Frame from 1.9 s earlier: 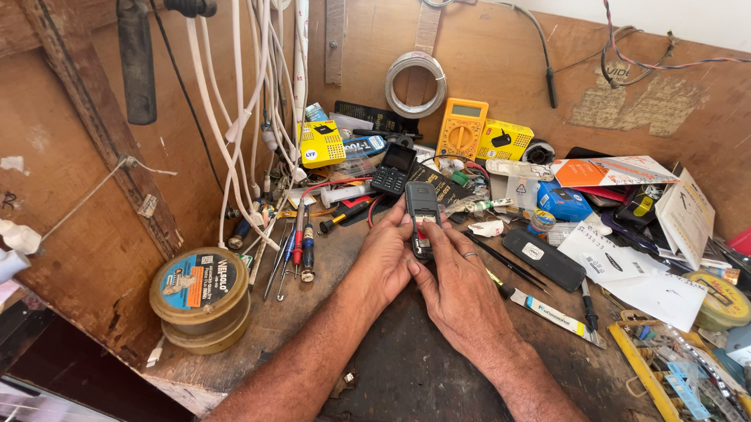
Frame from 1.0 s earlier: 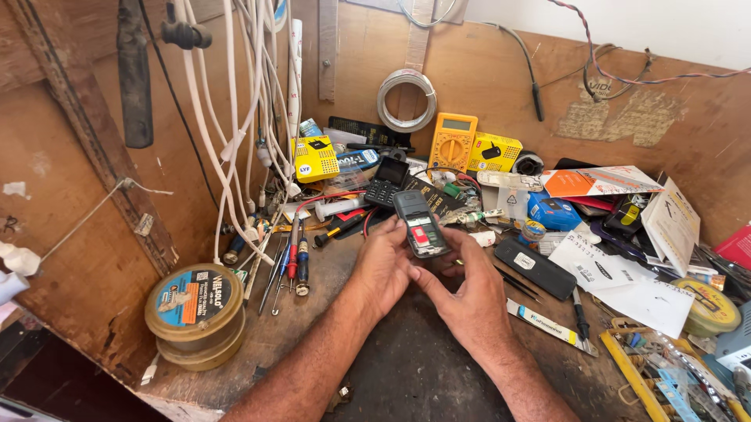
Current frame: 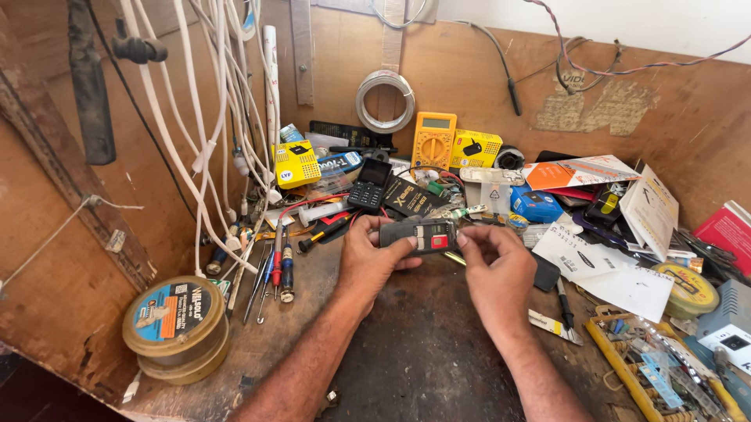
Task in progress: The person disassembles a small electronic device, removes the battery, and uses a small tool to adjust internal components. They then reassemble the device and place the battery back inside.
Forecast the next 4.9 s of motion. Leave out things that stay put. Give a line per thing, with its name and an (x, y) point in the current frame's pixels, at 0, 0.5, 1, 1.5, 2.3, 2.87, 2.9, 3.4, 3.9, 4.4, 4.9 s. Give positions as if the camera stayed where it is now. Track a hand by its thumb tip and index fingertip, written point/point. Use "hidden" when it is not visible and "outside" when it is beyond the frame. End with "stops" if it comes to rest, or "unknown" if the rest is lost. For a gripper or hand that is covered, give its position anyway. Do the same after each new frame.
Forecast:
small red SIM card: (439, 241) (439, 240) (441, 249) (442, 251) (460, 233) (459, 232) (457, 233) (441, 225) (428, 233) stops
left hand: (412, 238)/(395, 223) (413, 240)/(411, 218) (415, 247)/(416, 222) (416, 249)/(417, 223) (415, 242)/(413, 223) (412, 239)/(410, 223) (413, 239)/(409, 223) (414, 239)/(405, 224) (409, 240)/(399, 228) stops
right hand: (464, 238)/(465, 232) (445, 251)/(447, 237) (441, 262)/(446, 245) (438, 266)/(445, 248) (458, 240)/(458, 228) (462, 236)/(462, 232) (461, 237)/(461, 233) (454, 221)/(452, 226) (439, 226)/(441, 233) (440, 226)/(443, 235) (439, 234)/(441, 235)

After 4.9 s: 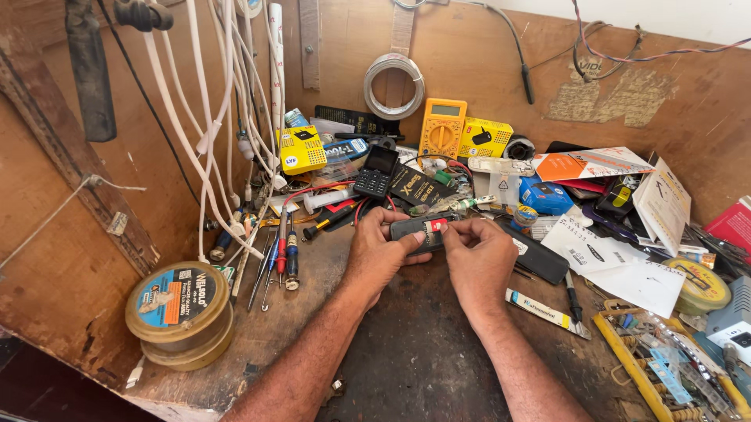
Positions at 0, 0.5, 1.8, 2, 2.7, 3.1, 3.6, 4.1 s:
dark grey mobile phone body: (422, 232) (416, 226) (406, 226) (408, 222) (413, 230) stops
small red SIM card: (438, 225) (428, 217) (413, 219) (415, 214) (423, 233) stops
left hand: (420, 234)/(408, 222) (408, 224)/(399, 214) (402, 223)/(393, 216) (398, 218)/(393, 210) (400, 213)/(395, 190) stops
right hand: (448, 227)/(451, 228) (448, 228)/(449, 221) (413, 247)/(428, 210) (448, 227)/(459, 209) (428, 237)/(424, 239) (425, 235)/(427, 242) (432, 229)/(424, 236) (426, 235)/(425, 241)

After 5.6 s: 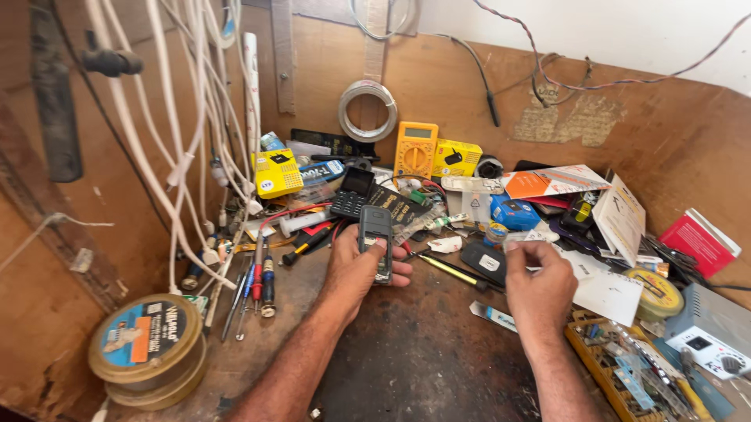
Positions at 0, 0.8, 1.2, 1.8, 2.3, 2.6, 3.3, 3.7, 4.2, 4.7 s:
dark grey mobile phone body: (375, 244) (379, 245) (382, 247) (400, 243) (395, 242) (395, 238) (404, 239) (402, 246) (429, 270) (433, 274)
small red SIM card: hidden hidden (389, 255) (403, 243) hidden hidden hidden hidden hidden hidden
black phone back cover: (486, 263) (493, 263) (536, 240) (464, 225) (408, 234) (406, 230) (404, 237) (401, 243) (430, 267) (434, 272)
left hand: (382, 237)/(384, 231) (386, 242)/(387, 234) (390, 234)/(392, 233) (384, 235)/(401, 218) (397, 243)/(405, 218) (392, 239)/(404, 216) (387, 231)/(406, 217) (407, 250)/(407, 223) (434, 279)/(433, 228) (440, 287)/(434, 232)
right hand: (512, 242)/(515, 247) (490, 279)/(511, 263) (529, 243)/(534, 242) (475, 241)/(469, 218) (409, 262)/(424, 226) (408, 256)/(416, 227) (431, 251)/(430, 243) (429, 254)/(430, 250) (450, 232)/(441, 238) (459, 232)/(448, 236)

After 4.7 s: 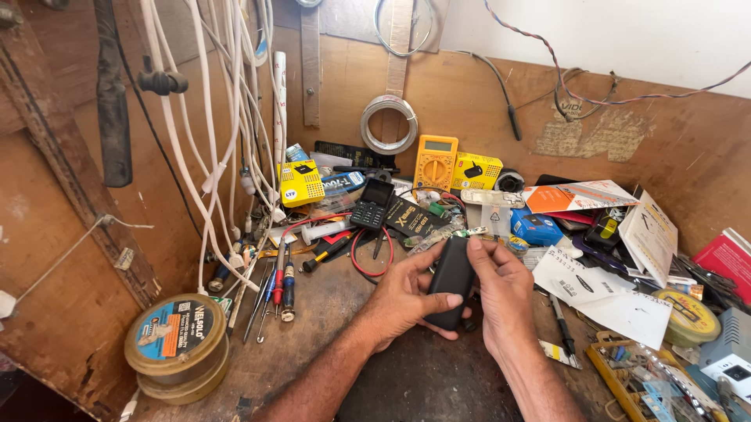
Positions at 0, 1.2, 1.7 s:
dark grey mobile phone body: (449, 285) (417, 248) (431, 258)
black phone back cover: (451, 282) (417, 246) (431, 256)
left hand: (457, 298)/(451, 242) (418, 267)/(407, 238) (420, 267)/(417, 261)
right hand: (477, 243)/(465, 246) (468, 278)/(478, 274) (469, 261)/(480, 265)

